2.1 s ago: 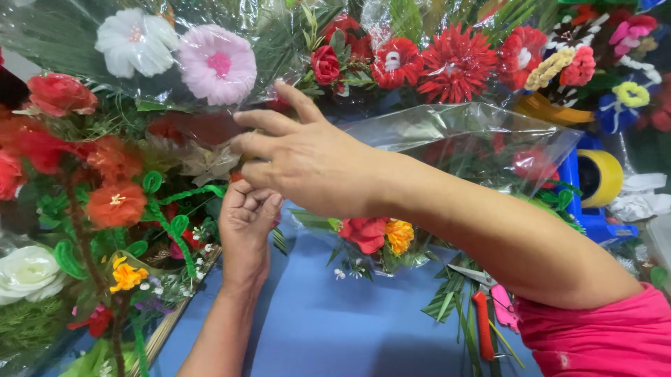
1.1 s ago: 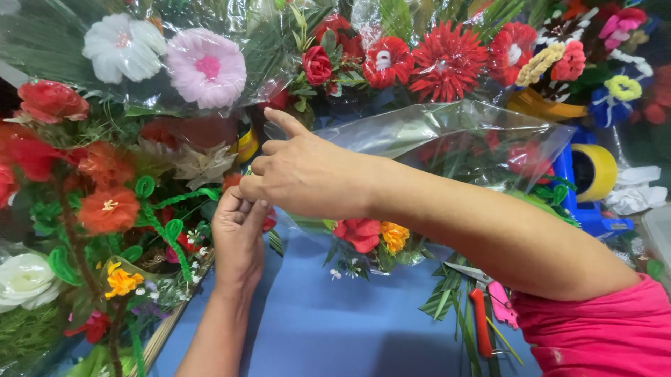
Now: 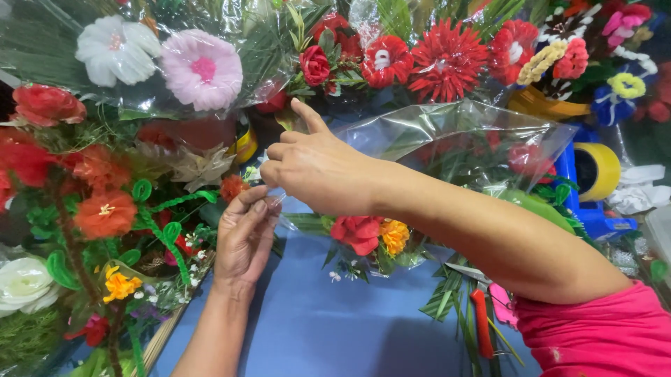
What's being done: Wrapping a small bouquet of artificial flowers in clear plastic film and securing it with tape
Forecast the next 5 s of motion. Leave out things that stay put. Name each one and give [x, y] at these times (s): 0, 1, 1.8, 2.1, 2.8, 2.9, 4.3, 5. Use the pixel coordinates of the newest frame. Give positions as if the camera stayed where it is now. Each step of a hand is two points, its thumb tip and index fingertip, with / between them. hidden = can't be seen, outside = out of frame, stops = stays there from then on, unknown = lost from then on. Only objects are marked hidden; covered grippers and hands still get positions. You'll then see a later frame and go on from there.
small bouquet in clear plastic film: [417, 188] [417, 188] [415, 180] [416, 179] [416, 177] [417, 178] [402, 190] [401, 189]
left hand: [263, 206]/[263, 190] [268, 198]/[277, 200] [271, 200]/[271, 195] [272, 203]/[274, 205] [278, 204]/[278, 211] [278, 204]/[279, 211] [281, 202]/[285, 206] [281, 202]/[285, 203]
right hand: [297, 171]/[290, 183] [293, 169]/[293, 178] [271, 194]/[278, 199] [279, 191]/[283, 196] [276, 186]/[284, 193] [278, 182]/[287, 190] [611, 210]/[612, 211] [626, 223]/[635, 227]

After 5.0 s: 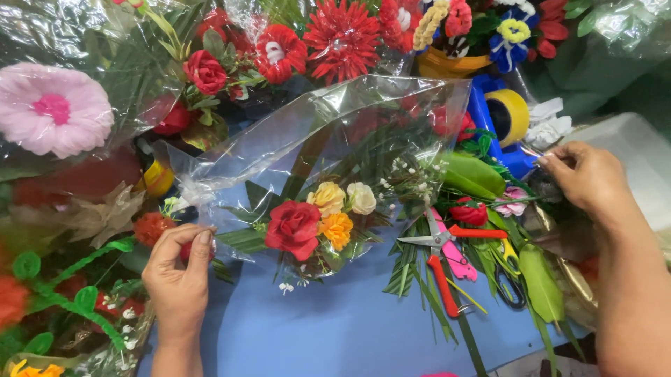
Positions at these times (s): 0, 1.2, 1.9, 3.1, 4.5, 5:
small bouquet in clear plastic film: [330, 184] [330, 188] [330, 189] [349, 169] [335, 168] [338, 168]
piece of clear tape: [533, 154] [540, 160] [538, 180] [148, 245] hidden hidden
left hand: [204, 233]/[211, 233] [204, 237]/[211, 239] [203, 238]/[210, 238] [199, 240]/[207, 238] [191, 246]/[198, 253] [192, 244]/[195, 251]
right hand: [544, 159]/[552, 160] [545, 165]/[549, 173] [539, 181]/[551, 184] [141, 241]/[161, 233] [175, 206]/[130, 211] [175, 203]/[147, 203]

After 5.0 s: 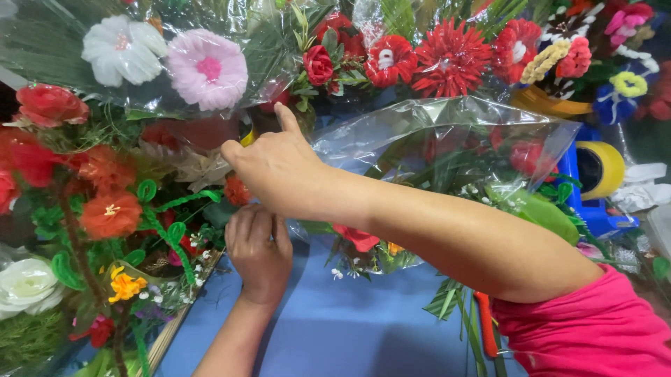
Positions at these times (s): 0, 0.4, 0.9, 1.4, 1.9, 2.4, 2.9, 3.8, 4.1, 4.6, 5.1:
small bouquet in clear plastic film: [419, 176] [418, 175] [418, 176] [417, 174] [418, 173] [418, 176] [418, 187] [413, 195] [417, 194] [411, 193] [409, 193]
left hand: [272, 210]/[272, 217] [276, 206]/[275, 210] [278, 207]/[278, 213] [280, 207]/[280, 212] [280, 206]/[280, 216] [279, 207]/[282, 216] [282, 207]/[285, 205] [269, 173]/[275, 156] [271, 151]/[274, 147] [290, 186]/[291, 186] [279, 177]/[290, 174]
right hand: [268, 171]/[248, 164] [262, 174]/[257, 178] [264, 176]/[256, 181] [260, 173]/[255, 177] [274, 182]/[273, 184] [270, 181]/[273, 184] [282, 187]/[262, 173] [325, 153]/[317, 128] [327, 157]/[329, 130] [318, 154]/[317, 132] [320, 146]/[317, 132]

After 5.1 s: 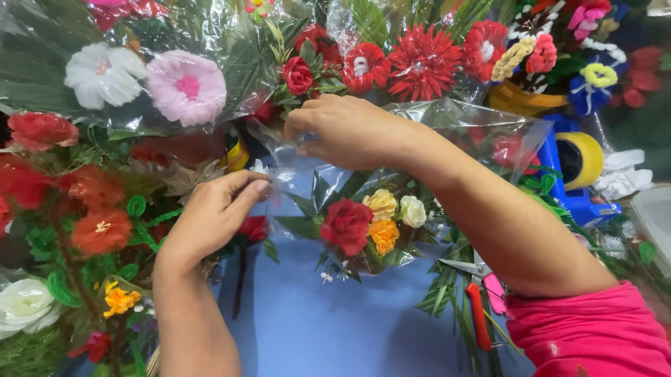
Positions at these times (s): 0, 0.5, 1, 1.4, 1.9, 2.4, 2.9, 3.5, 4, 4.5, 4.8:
left hand: [263, 185]/[275, 181] [276, 152]/[279, 122] [276, 144]/[272, 141] [276, 143]/[275, 138] [267, 137]/[274, 140] [274, 170]/[281, 141] [291, 175]/[281, 149] [285, 174]/[283, 150] [282, 171]/[277, 145] [276, 175]/[273, 170] [274, 166]/[281, 173]
right hand: [300, 152]/[297, 140] [304, 146]/[308, 132] [303, 142]/[308, 129] [304, 138]/[313, 126] [296, 175]/[299, 130] [290, 138]/[303, 134] [288, 145]/[295, 129] [288, 134]/[289, 125] [304, 205]/[291, 144] [297, 151]/[301, 149] [296, 152]/[306, 146]

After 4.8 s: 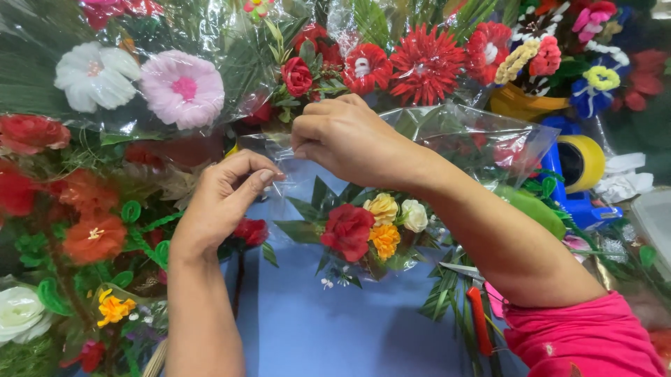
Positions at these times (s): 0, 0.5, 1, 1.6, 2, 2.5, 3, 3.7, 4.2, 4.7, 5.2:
left hand: [273, 171]/[279, 177] [283, 174]/[279, 169] [273, 167]/[274, 160] [268, 159]/[276, 148] [281, 174]/[284, 156] [280, 165]/[276, 155] [255, 151]/[271, 146] [293, 181]/[278, 146] [290, 170]/[280, 152] [280, 165]/[277, 157] [284, 164]/[282, 154]
right hand: [295, 156]/[306, 150] [298, 155]/[307, 151] [300, 154]/[310, 151] [303, 160]/[314, 156] [297, 160]/[304, 155] [299, 159]/[286, 138] [300, 159]/[289, 139] [300, 157]/[299, 141] [296, 153]/[290, 141] [301, 150]/[286, 166] [306, 151]/[294, 161]

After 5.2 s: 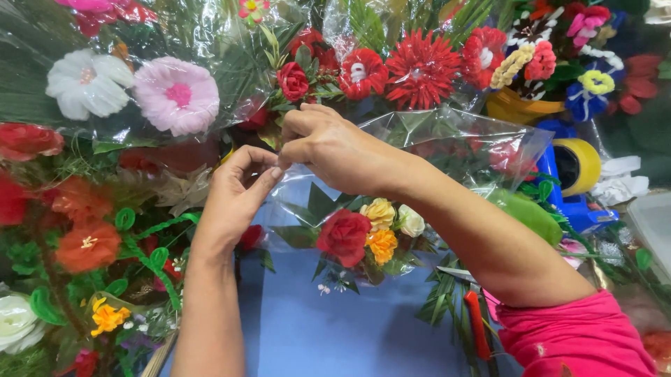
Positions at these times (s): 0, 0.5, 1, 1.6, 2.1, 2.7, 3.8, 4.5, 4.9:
left hand: [280, 169]/[279, 159] [279, 171]/[279, 169] [278, 171]/[277, 169] [278, 171]/[277, 168] [275, 167]/[274, 164] [278, 163]/[279, 154] [274, 164]/[273, 160] [270, 177]/[268, 172] [273, 179]/[272, 174]
right hand: [302, 156]/[290, 167] [365, 147]/[350, 140] [585, 188]/[578, 180] [549, 134]/[541, 133] [561, 130]/[566, 115] [533, 127]/[530, 123] [610, 175]/[615, 164] [442, 290]/[433, 286] [397, 277]/[392, 276]

